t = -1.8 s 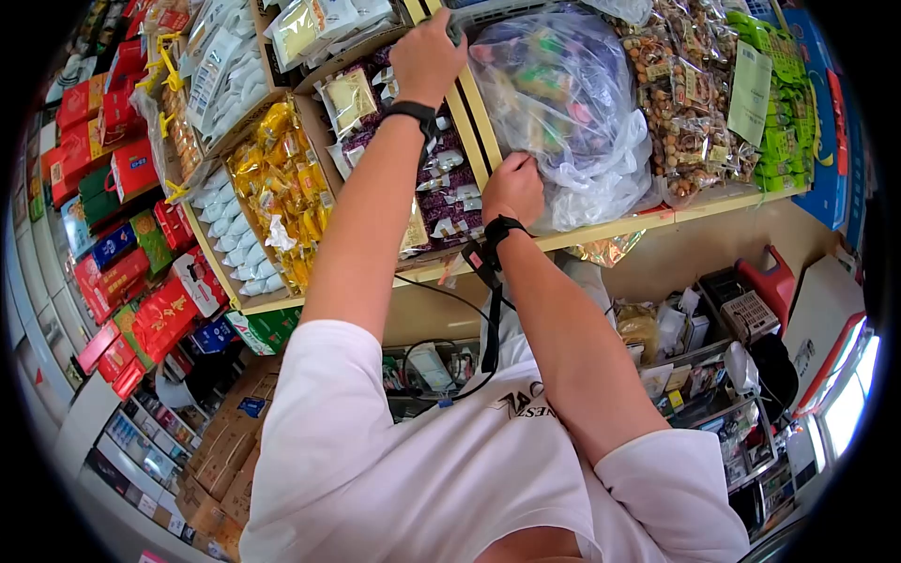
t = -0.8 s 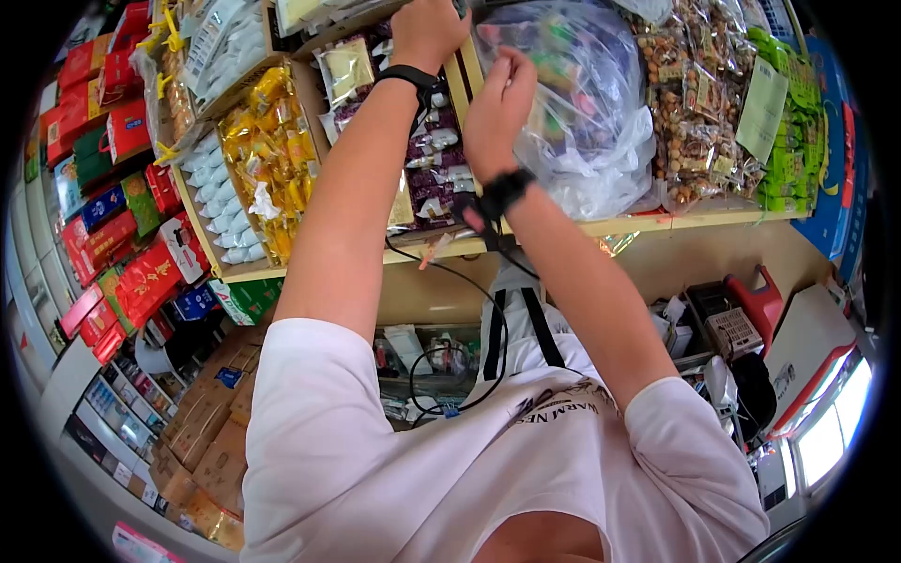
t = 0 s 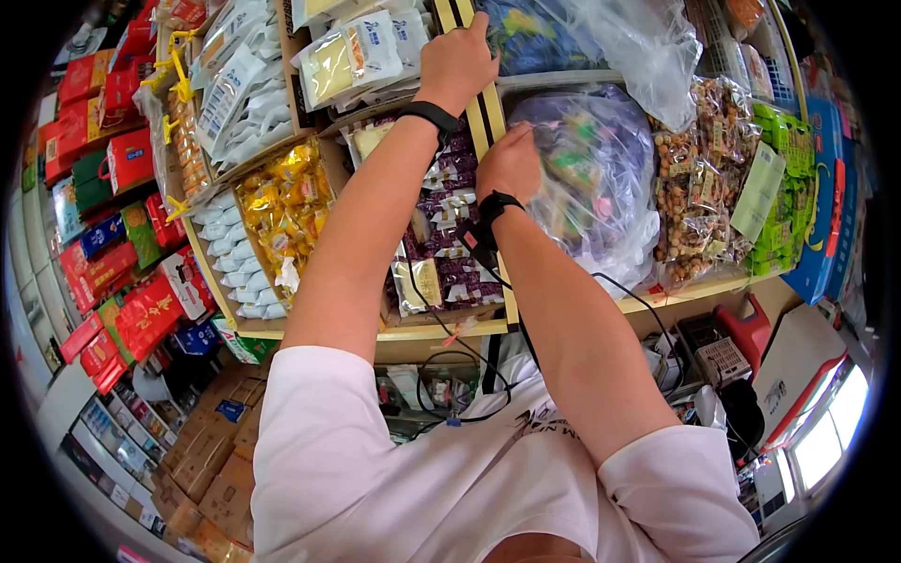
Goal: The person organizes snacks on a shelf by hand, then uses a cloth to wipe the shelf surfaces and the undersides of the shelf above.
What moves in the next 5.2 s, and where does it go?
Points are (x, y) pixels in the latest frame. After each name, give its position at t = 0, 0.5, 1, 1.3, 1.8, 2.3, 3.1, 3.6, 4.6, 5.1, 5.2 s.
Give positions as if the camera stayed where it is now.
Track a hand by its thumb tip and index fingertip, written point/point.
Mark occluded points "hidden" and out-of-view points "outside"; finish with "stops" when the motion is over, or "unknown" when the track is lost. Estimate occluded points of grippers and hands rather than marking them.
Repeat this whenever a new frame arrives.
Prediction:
dark green cleaning cloth: (491, 46) (484, 11) (499, 71) (508, 112) (588, 175) (499, 70) (533, 93) (522, 66) (490, 69) (604, 54) (564, 60)
left hand: (496, 48)/(483, 24) (485, 17)/outside (481, 8)/outside (527, 117)/(496, 86) (515, 139)/(486, 107) (508, 128)/(481, 94) stops
right hand: (522, 121)/(515, 134) (524, 122)/(514, 133) (523, 120)/(515, 134) (527, 123)/(514, 126) (618, 165)/(593, 147) (502, 71)/(496, 61) (560, 73)/(554, 56) (538, 73)/(537, 52) (504, 73)/(499, 53) (595, 64)/(602, 40) (564, 67)/(570, 45)

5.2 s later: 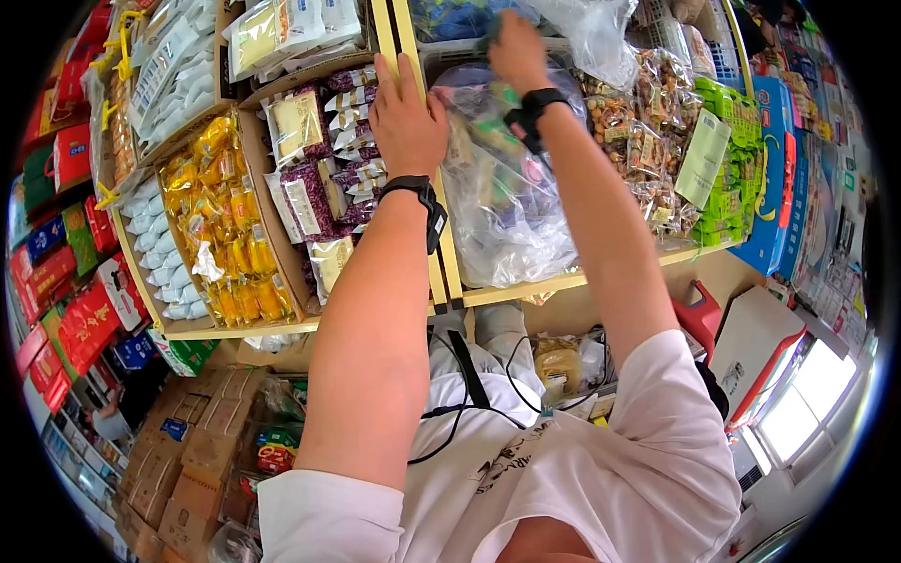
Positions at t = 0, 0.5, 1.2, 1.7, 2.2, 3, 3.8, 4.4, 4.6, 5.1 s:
dark green cleaning cloth: (494, 31) (540, 23) (475, 37) (445, 40) (454, 31) (482, 40) (452, 36) (459, 38) (462, 39) (470, 38)
right hand: (493, 37)/(501, 16) (533, 31)/(540, 7) (464, 47)/(471, 14) (451, 52)/(446, 26) (463, 42)/(467, 14) (482, 46)/(477, 22) (458, 49)/(450, 25) (458, 50)/(453, 26) (466, 52)/(462, 31) (472, 49)/(468, 30)

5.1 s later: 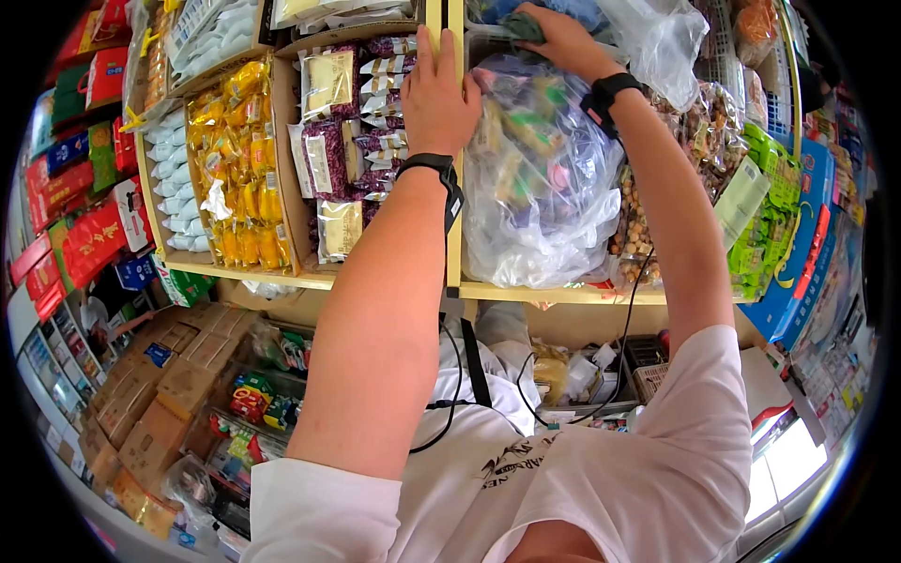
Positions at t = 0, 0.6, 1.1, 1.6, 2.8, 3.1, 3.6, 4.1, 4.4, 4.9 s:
dark green cleaning cloth: (522, 28) (520, 29) (549, 55) (480, 213) (466, 85) (455, 160) (439, 108) (425, 152) (372, 189) (424, 218)
left hand: (467, 73)/(446, 31) (464, 73)/(445, 29) (469, 74)/(442, 30) (482, 208)/(472, 150) (466, 96)/(473, 70) (458, 134)/(456, 112) (450, 122)/(420, 104) (443, 150)/(414, 130) (390, 182)/(369, 162) (423, 227)/(413, 200)
right hand: (522, 39)/(521, 19) (516, 36)/(515, 13) (545, 59)/(554, 30) (511, 193)/(488, 174) (439, 178)/(471, 163) (437, 181)/(463, 174) (441, 180)/(472, 162) (443, 180)/(472, 160) (447, 183)/(462, 163) (451, 183)/(464, 158)

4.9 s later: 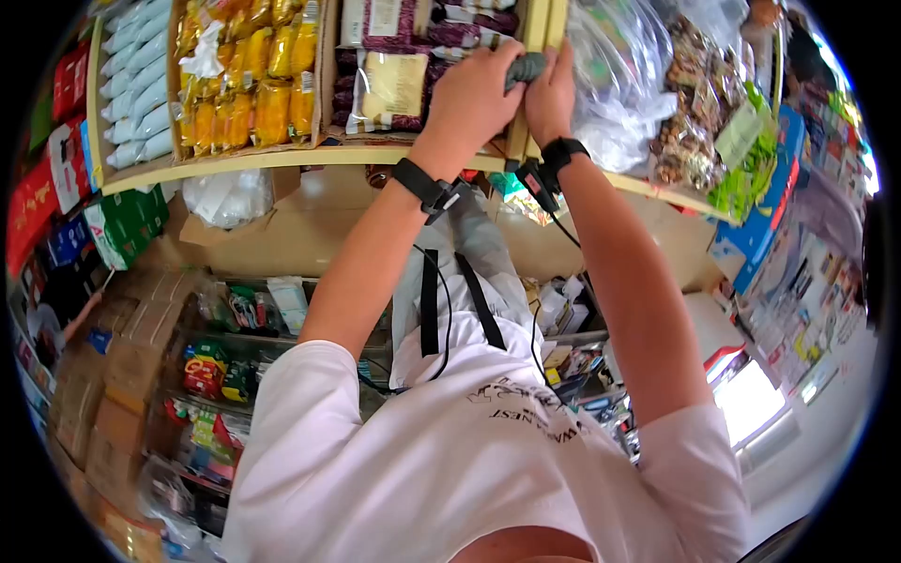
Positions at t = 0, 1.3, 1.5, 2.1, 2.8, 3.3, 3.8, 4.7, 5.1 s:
dark green cleaning cloth: (524, 68) (511, 59) (517, 59) (512, 52) (503, 129) (519, 138) (522, 99) (516, 101) (504, 104)
left hand: (520, 77)/(514, 46) (517, 61)/(507, 46) (516, 60)/(504, 48) (526, 33)/(521, 18) (508, 141)/(508, 135) (523, 147)/(526, 135) (524, 125)/(526, 116) (509, 110)/(510, 99) (506, 109)/(506, 98)
right hand: (546, 43)/(553, 26) (546, 44)/(556, 31) (543, 45)/(551, 33) (537, 40)/(553, 28) (537, 92)/(555, 69) (525, 72)/(534, 53) (518, 52)/(564, 63) (520, 56)/(566, 60) (520, 55)/(573, 58)

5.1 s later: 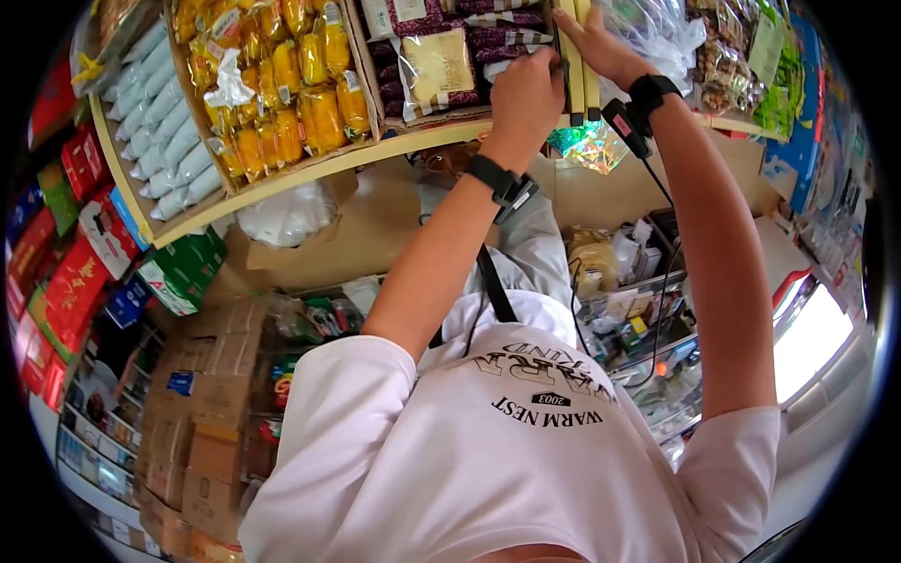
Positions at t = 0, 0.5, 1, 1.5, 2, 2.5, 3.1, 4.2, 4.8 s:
dark green cleaning cloth: (555, 65) (486, 85) (405, 118) (453, 111) (463, 51) (424, 8) (445, 18) (676, 188) (717, 126)
left hand: (558, 70)/(555, 59) (552, 97)/(563, 91) (409, 137)/(419, 128) (464, 99)/(462, 86) (475, 62)/(456, 46) outside outside (718, 152)/(708, 145) (679, 129)/(690, 108)
right hand: (555, 14)/(602, 8) (552, 8)/(596, 1) (559, 34)/(601, 17) (563, 53)/(610, 29) (549, 46)/(602, 26) (555, 50)/(600, 29) (555, 50)/(602, 29) (699, 177)/(681, 163) (729, 122)/(727, 125)

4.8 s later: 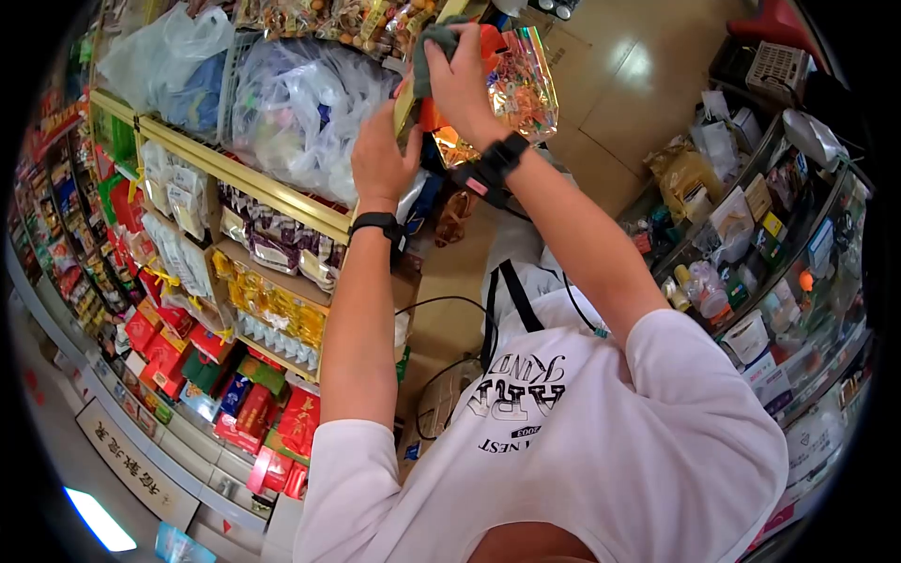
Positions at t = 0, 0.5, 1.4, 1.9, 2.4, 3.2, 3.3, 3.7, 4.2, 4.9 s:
dark green cleaning cloth: (432, 56) (435, 39) (444, 122) (407, 132) (390, 159) (364, 215) (377, 188) (367, 219) (421, 210) (433, 188)
left hand: (420, 123)/(396, 99) (419, 124)/(396, 97) (389, 125)/(389, 104) (367, 119)/(390, 103) (365, 164)/(356, 139) (376, 216)/(360, 204) (382, 193)/(369, 179) (367, 220)/(362, 208) (426, 210)/(409, 204) (409, 204)/(406, 204)
right hand: (429, 32)/(450, 21) (432, 22)/(453, 11) (437, 109)/(448, 93) (412, 97)/(419, 88) (380, 168)/(379, 149) (394, 119)/(386, 116) (392, 121)/(387, 118) (387, 126)/(390, 119) (431, 140)/(421, 138) (432, 146)/(439, 150)

